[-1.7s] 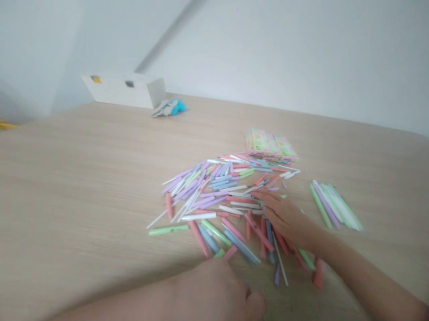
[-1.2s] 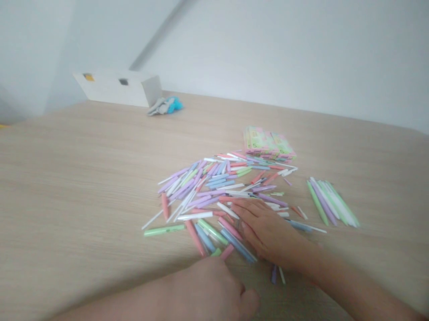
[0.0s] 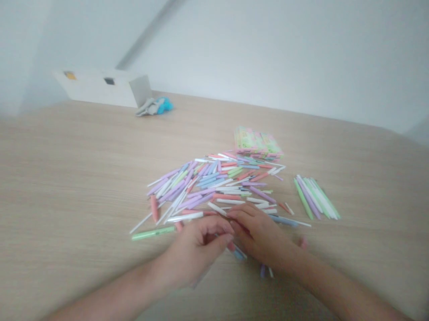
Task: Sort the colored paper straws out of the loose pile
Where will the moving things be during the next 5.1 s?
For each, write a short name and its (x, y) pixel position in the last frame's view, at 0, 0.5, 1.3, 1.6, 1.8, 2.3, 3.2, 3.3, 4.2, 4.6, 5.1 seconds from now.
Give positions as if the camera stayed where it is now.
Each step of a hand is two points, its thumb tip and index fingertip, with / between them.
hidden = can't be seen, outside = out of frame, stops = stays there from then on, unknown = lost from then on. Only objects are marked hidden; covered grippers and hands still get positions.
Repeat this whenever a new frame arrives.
thin pink pen plunger: (251, 230) (251, 230) (251, 230) (251, 230) (251, 230) (254, 231) (289, 203) (289, 201) (264, 204) (265, 203) (261, 210)
left hand: (234, 237)/(235, 242) (229, 225)/(231, 224) (221, 219)/(225, 226) (212, 203)/(210, 216) (207, 200)/(204, 215) (203, 196)/(200, 212) (195, 190)/(198, 204) (200, 195)/(202, 208) (210, 210)/(211, 214) (212, 215)/(213, 220) (214, 216)/(217, 220)
right hand: (234, 222)/(225, 222) (262, 213)/(248, 207) (284, 187)/(269, 177) (297, 178)/(284, 173) (291, 180)/(281, 179) (257, 235)/(265, 242) (286, 206)/(286, 204) (289, 205)/(288, 204) (275, 211)/(266, 204) (276, 210)/(269, 203) (266, 216)/(258, 214)

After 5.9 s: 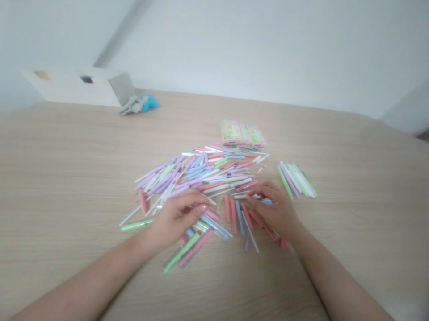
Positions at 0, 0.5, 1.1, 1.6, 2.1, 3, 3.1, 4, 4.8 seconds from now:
thin pink pen plunger: (237, 203) (224, 212) (217, 213) (218, 215) (218, 215) (216, 218) (216, 218) (207, 211) (203, 204)
left hand: (206, 208)/(212, 208) (208, 215)/(215, 208) (208, 212)/(217, 210) (208, 213)/(216, 210) (209, 214)/(215, 210) (214, 219)/(221, 217) (215, 218)/(220, 216) (214, 215)/(214, 214) (206, 206)/(208, 207)
right hand: (250, 198)/(248, 197) (229, 208)/(224, 209) (224, 223)/(214, 217) (226, 219)/(220, 222) (225, 218)/(220, 221) (222, 221)/(219, 223) (221, 221)/(219, 222) (241, 194)/(237, 198) (248, 183)/(245, 185)

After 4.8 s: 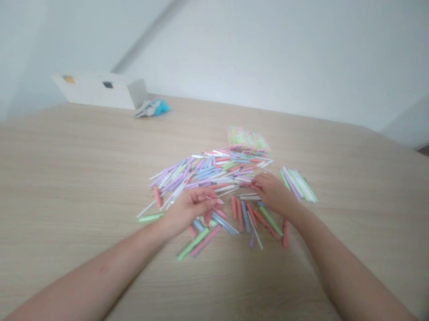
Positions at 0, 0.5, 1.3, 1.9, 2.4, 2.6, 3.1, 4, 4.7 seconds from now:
thin pink pen plunger: (214, 200) (212, 197) (213, 198) (219, 214) (223, 216) (223, 216) (222, 214) hidden hidden
pink pen barrel tube: hidden (228, 204) (230, 207) (243, 202) (243, 200) (243, 200) (238, 206) (236, 207) (229, 214)
left hand: (218, 202)/(219, 203) (214, 198)/(217, 199) (215, 200)/(217, 201) (224, 220)/(231, 214) (223, 224)/(237, 220) (224, 224)/(233, 220) (226, 227)/(235, 220) (229, 222)/(229, 218) (229, 223)/(234, 216)
right hand: (253, 185)/(250, 187) (233, 214)/(227, 207) (237, 215)/(231, 212) (243, 207)/(250, 179) (247, 202)/(253, 186) (246, 202)/(252, 187) (240, 206)/(247, 189) (239, 208)/(242, 192) (233, 210)/(231, 202)

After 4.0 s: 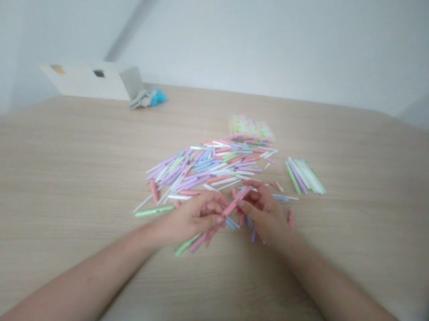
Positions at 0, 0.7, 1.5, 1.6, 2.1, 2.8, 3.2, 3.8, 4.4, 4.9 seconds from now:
pink pen barrel tube: (236, 202) (228, 209) (209, 185) (205, 180) (197, 174) (200, 177) (211, 187) (217, 195) (217, 197) (215, 194)
white pen refill: hidden hidden hidden hidden hidden (218, 181) (224, 188) (226, 195) (227, 193) (230, 189)
left hand: (228, 218)/(229, 213) (228, 219)/(233, 211) (212, 193)/(217, 186) (207, 186)/(212, 182) (201, 179)/(208, 175) (203, 182)/(210, 179) (209, 193)/(219, 190) (213, 200)/(224, 194) (217, 201)/(230, 194) (217, 198)/(228, 194)
right hand: (239, 202)/(244, 185) (233, 204)/(231, 195) (238, 197)/(234, 190) (240, 193)/(234, 191) (225, 187)/(223, 191) (228, 183)/(224, 185) (232, 192)/(223, 187) (234, 199)/(225, 195) (233, 197)/(227, 185) (245, 182)/(245, 179)

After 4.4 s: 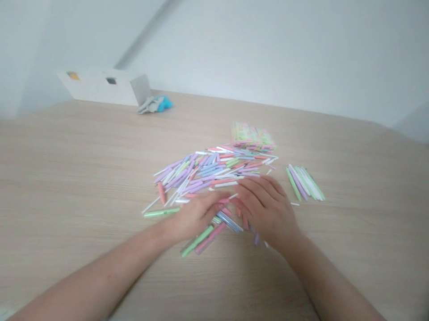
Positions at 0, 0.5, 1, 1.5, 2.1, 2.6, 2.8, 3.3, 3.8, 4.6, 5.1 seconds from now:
pink pen barrel tube: (223, 201) (222, 198) (220, 201) (214, 195) (213, 196) (214, 199) (215, 200) (215, 200) (215, 202) (217, 203) (218, 205)
white pen refill: (233, 197) (236, 193) (232, 196) (226, 188) (228, 190) (231, 192) (232, 194) (233, 195) (233, 197) (234, 198) (232, 201)
left hand: (223, 204)/(235, 198) (223, 201)/(233, 198) (223, 203)/(232, 202) (219, 197)/(225, 194) (220, 198)/(227, 194) (222, 200)/(226, 203) (222, 201)/(226, 205) (223, 202)/(226, 207) (222, 203)/(227, 208) (224, 203)/(228, 208) (224, 205)/(228, 212)
right hand: (239, 201)/(234, 189) (251, 187)/(250, 184) (240, 194)/(239, 193) (238, 199)/(230, 197) (237, 197)/(235, 201) (255, 184)/(252, 183) (257, 188)/(254, 183) (255, 193)/(252, 190) (256, 192)/(252, 190) (256, 194)/(251, 193) (242, 201)/(241, 199)

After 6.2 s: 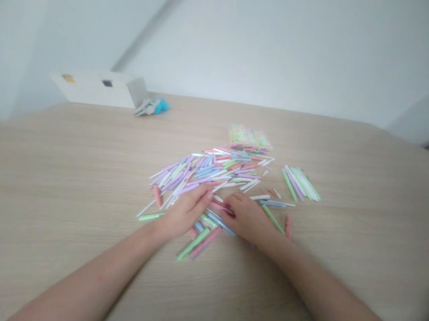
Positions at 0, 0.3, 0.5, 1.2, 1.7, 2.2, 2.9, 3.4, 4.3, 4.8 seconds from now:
pink pen barrel tube: (207, 193) (207, 193) (207, 195) (210, 199) (210, 199) (214, 203) (214, 204) (218, 206) stops
white pen refill: (219, 186) (220, 188) (221, 189) (225, 195) (225, 194) hidden hidden hidden hidden hidden
pink tapered pen tube: (222, 209) (252, 181) (254, 181) (257, 185) (256, 187) (234, 198) (231, 200) (229, 204) (231, 206) (227, 206)
left hand: (213, 196)/(220, 197) (213, 195)/(221, 195) (213, 197)/(221, 200) (215, 200)/(221, 204) (215, 200)/(221, 204) (217, 206)/(224, 205) (218, 209)/(228, 202) (217, 210)/(225, 207) stops
right hand: (225, 210)/(227, 213) (255, 184)/(254, 183) (263, 181)/(260, 179) (260, 186)/(256, 183) (259, 187)/(256, 184) (238, 201)/(234, 198) (235, 202)/(232, 201) (233, 199)/(237, 213) (228, 204)/(231, 207) (228, 202)/(228, 206)

